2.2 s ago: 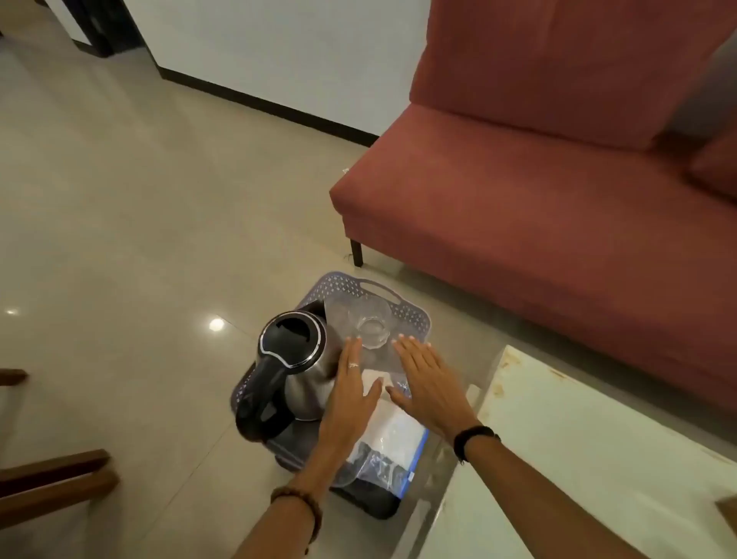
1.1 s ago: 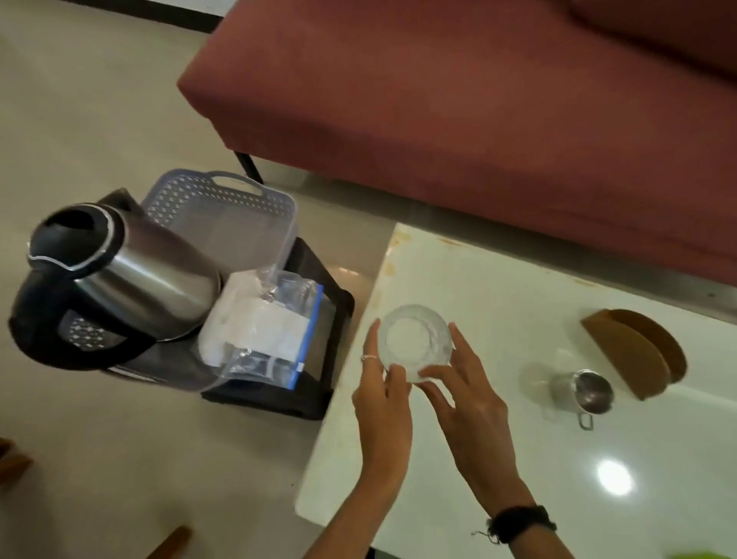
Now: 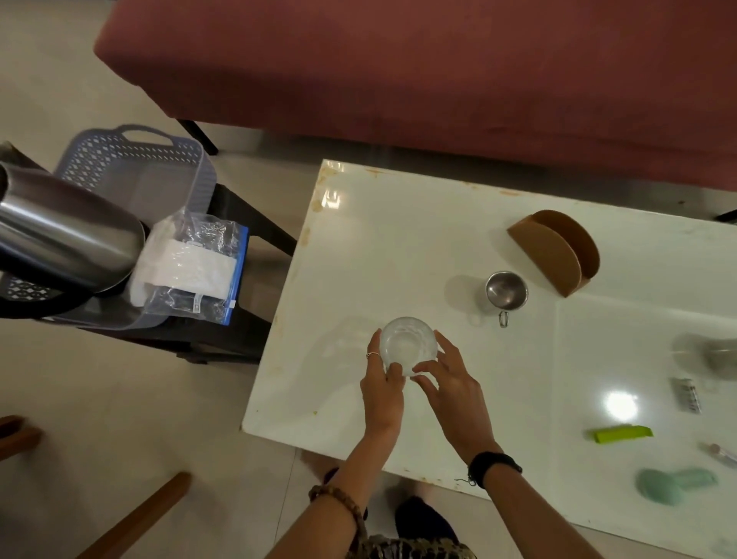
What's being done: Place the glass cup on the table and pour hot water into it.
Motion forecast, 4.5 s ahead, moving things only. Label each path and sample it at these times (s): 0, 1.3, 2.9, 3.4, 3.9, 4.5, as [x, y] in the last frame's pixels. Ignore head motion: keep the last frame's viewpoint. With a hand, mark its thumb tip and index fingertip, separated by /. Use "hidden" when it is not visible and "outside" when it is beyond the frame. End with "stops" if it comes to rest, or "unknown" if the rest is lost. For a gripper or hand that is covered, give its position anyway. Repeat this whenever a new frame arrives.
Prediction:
steel electric kettle: [60, 240] [59, 224] [355, 364] [473, 452] [480, 432] [496, 438]
left hand: [397, 362]/[382, 328] outside/[32, 287] unknown
right hand: [414, 388]/[415, 378] outside outside [463, 517]/outside [452, 425]/[497, 483] [447, 401]/[487, 457]

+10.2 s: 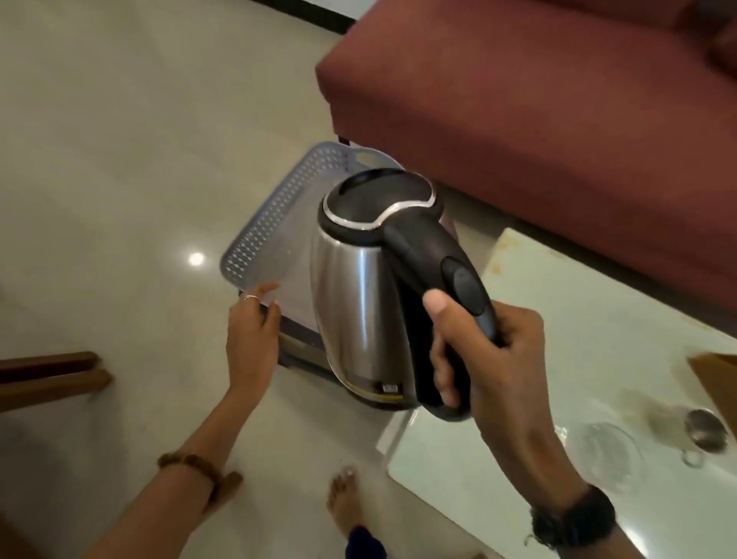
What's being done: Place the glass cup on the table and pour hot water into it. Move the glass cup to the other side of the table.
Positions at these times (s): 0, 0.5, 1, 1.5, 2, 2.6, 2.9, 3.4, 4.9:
clear glass cup: [601, 454] [601, 454] [601, 454] [601, 454] [601, 454] [556, 451] [595, 477] outside outside
steel electric kettle: [389, 286] [323, 196] [322, 216] [321, 221] [263, 230] stops
left hand: [269, 302]/[276, 282] [248, 279]/[222, 242] [252, 273]/[227, 244] [252, 273]/[233, 262] [511, 461]/[508, 416] [583, 489]/[596, 426] [615, 519]/[635, 461] outside outside
right hand: [433, 302]/[437, 364] [261, 175]/[258, 212] [228, 221]/[231, 231] [235, 269]/[249, 255] [559, 452]/[576, 448] [597, 489]/[635, 435] [643, 516]/[684, 462] outside outside

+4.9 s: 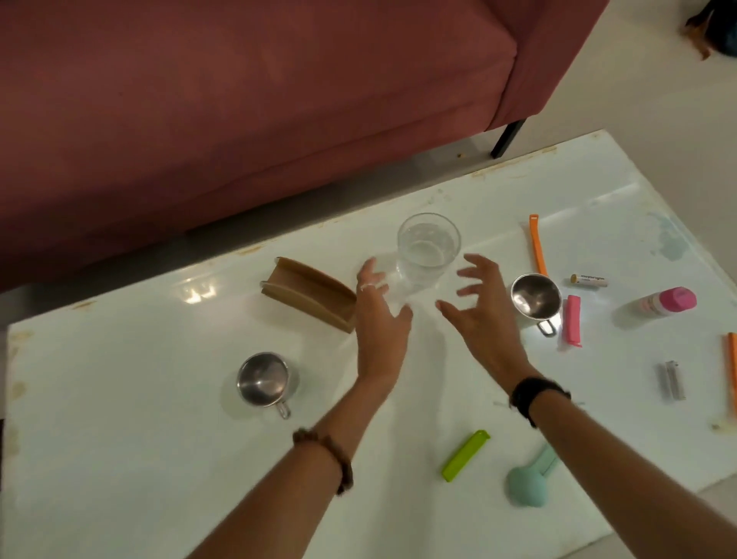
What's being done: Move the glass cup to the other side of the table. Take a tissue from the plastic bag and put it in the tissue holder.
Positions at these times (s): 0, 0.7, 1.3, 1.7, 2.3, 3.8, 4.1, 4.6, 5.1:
left hand: [411, 305]/[380, 258] outside outside outside outside [198, 483]/[179, 487] [222, 512]/[225, 521] [220, 529]/[220, 529] [228, 532]/[223, 534]
right hand: [435, 304]/[462, 257] outside outside outside outside [274, 537]/[260, 545] outside [269, 511]/[264, 513] [254, 496]/[271, 474]

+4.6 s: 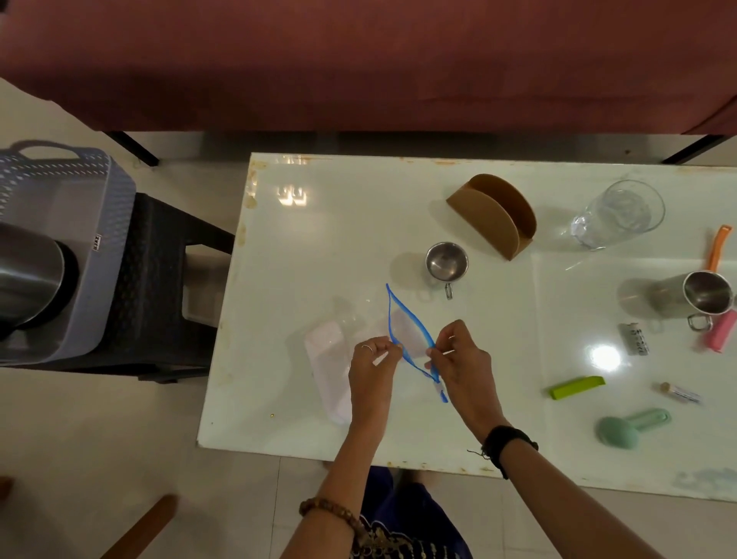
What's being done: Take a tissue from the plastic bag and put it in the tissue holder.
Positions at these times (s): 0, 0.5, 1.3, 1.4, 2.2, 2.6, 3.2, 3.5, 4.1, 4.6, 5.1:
plastic zip bag with blue seal: [359, 360] [363, 360] [344, 361] [331, 366] stops
white tissue: hidden [415, 342] [454, 329] [455, 321] [431, 328] [443, 335] [433, 334] [431, 330] [391, 315] [419, 325] [460, 306]
left hand: [399, 344]/[399, 344] [401, 349]/[399, 348] [405, 320]/[396, 293] [431, 311]/[428, 284] [420, 316]/[430, 305] [388, 304]/[395, 300] [358, 309]/[417, 307] [411, 344]/[420, 315] [384, 310]/[408, 292] [396, 304]/[400, 276] [439, 285]/[426, 249]
right hand: [436, 348]/[439, 346] [424, 336]/[428, 331] [467, 311]/[473, 315] [461, 305]/[465, 309] [440, 301]/[428, 313] [475, 267]/[449, 283] [466, 301]/[458, 288] [456, 319]/[457, 280] [419, 364]/[408, 326] [462, 317]/[462, 300] [500, 313]/[504, 298]

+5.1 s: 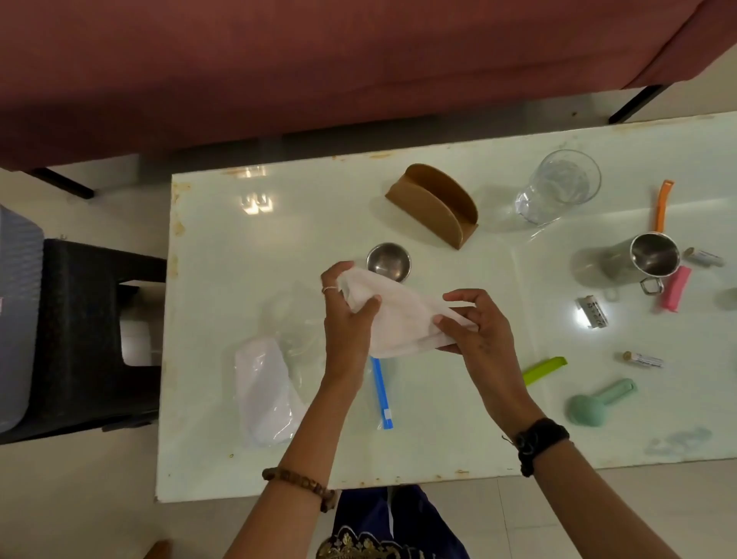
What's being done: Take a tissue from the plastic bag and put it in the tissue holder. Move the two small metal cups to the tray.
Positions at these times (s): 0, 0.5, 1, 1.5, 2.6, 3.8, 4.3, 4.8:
white tissue: [403, 313] [447, 201] [437, 201] [447, 199] [457, 211] stops
short steel cup: [388, 262] [388, 262] [388, 262] [388, 262] [388, 262] [586, 279] [571, 280] [257, 270]
taller steel cup: [645, 257] [645, 257] [645, 257] [645, 257] [645, 257] [648, 258] [630, 276] [379, 286]
left hand: [376, 296]/[356, 260] [437, 181]/[433, 176] [413, 170]/[398, 167] [427, 197]/[433, 208] [403, 302]/[395, 306] [589, 299]/[601, 308] [560, 300]/[568, 315] [256, 291]/[279, 299]
right hand: [441, 317]/[443, 300] [488, 219]/[484, 212] [473, 218]/[484, 224] [490, 193]/[459, 197] [479, 296]/[471, 280] [663, 274]/[653, 287] [646, 286]/[622, 314] [385, 304]/[383, 332]

